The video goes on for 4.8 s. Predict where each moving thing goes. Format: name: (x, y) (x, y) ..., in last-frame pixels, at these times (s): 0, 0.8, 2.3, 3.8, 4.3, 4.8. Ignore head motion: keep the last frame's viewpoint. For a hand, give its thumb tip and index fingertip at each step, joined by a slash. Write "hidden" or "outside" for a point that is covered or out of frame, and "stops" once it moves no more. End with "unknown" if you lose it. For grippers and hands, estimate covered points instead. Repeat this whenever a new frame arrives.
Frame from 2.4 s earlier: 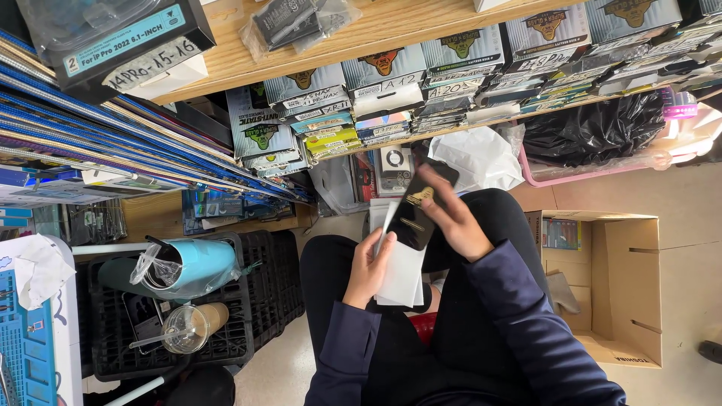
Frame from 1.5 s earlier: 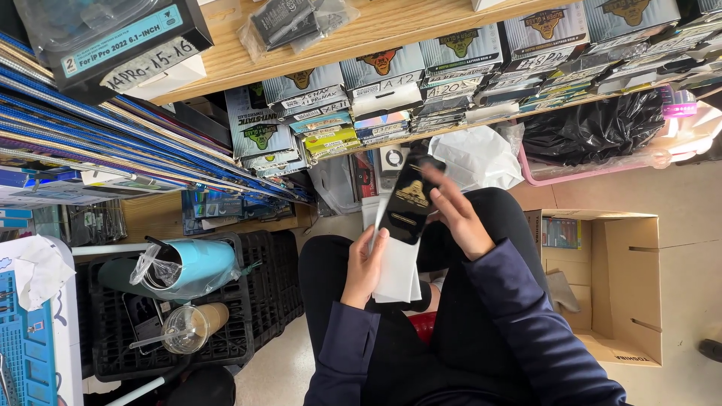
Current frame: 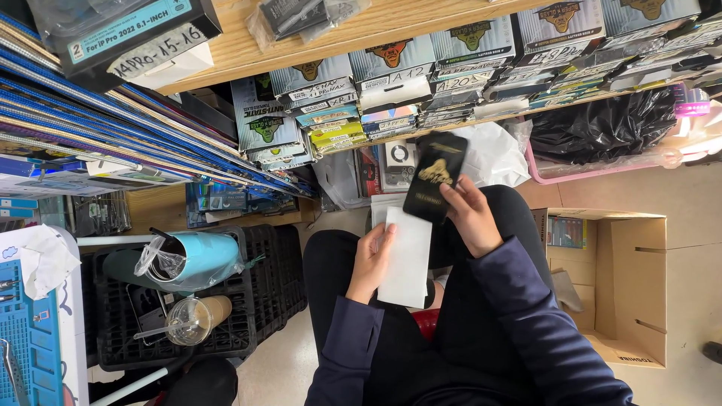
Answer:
left hand: (393, 226)/(398, 244) (393, 225)/(402, 238) (396, 226)/(406, 236) (398, 233)/(402, 225) (395, 232)/(391, 217) (398, 227)/(386, 204)
right hand: (440, 184)/(435, 179) (426, 201)/(426, 184) (412, 235)/(408, 221) (544, 285)/(551, 269) (542, 183)/(542, 179) (425, 207)/(422, 200)

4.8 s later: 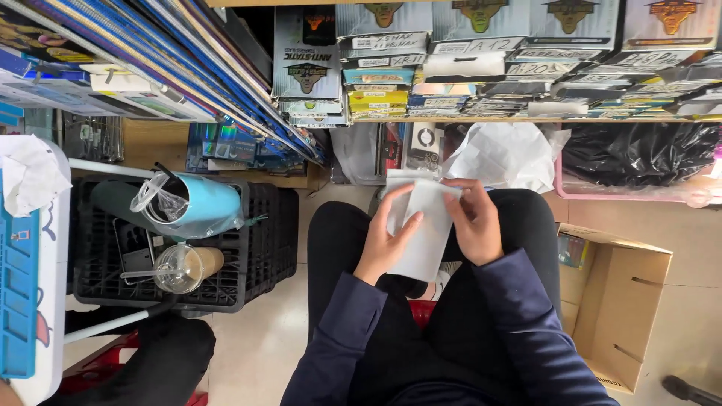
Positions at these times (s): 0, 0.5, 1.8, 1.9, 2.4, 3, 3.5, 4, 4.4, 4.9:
stack of white paper sleeves: (421, 228) (428, 234) (438, 243) (438, 242) (444, 241) (432, 247) (435, 249) (429, 245) (422, 242) (416, 238)
black screen protector with gold logo: hidden hidden (473, 189) (470, 185) (526, 175) (465, 192) (473, 193) (462, 190) (455, 182) (449, 178)
left hand: (425, 212)/(414, 185) (424, 223)/(425, 226) (435, 229)/(438, 232) (434, 228)/(437, 231) (438, 226)/(442, 232) (430, 226)/(431, 238) (434, 229)/(438, 233) (427, 223)/(425, 238) (423, 215)/(428, 224) (412, 216)/(417, 204)
right hand: (452, 196)/(450, 189) (460, 189)/(448, 196) (485, 170)/(470, 183) (479, 184)/(474, 200) (553, 164)/(538, 183) (479, 187)/(507, 151) (483, 191)/(493, 154) (470, 186)/(474, 155) (432, 220)/(416, 202) (434, 228)/(416, 207)

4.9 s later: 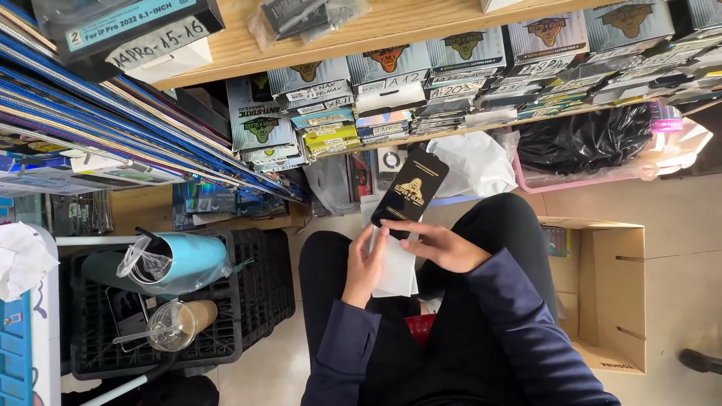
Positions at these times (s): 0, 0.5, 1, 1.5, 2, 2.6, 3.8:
black screen protector with gold logo: (410, 193) (404, 192) (397, 190) (415, 199) (418, 200) (421, 202) (443, 183)
left hand: (385, 233)/(388, 222) (384, 228)/(390, 237) (379, 227)/(386, 242) (389, 232)/(390, 248) (389, 238)/(395, 237) (397, 233)/(401, 241) (395, 234)/(404, 236)
right hand: (402, 241)/(384, 224) (404, 231)/(389, 207) (399, 237)/(383, 215) (434, 193)/(443, 157) (419, 205)/(411, 180) (442, 186)/(451, 153) (452, 185)/(451, 177)

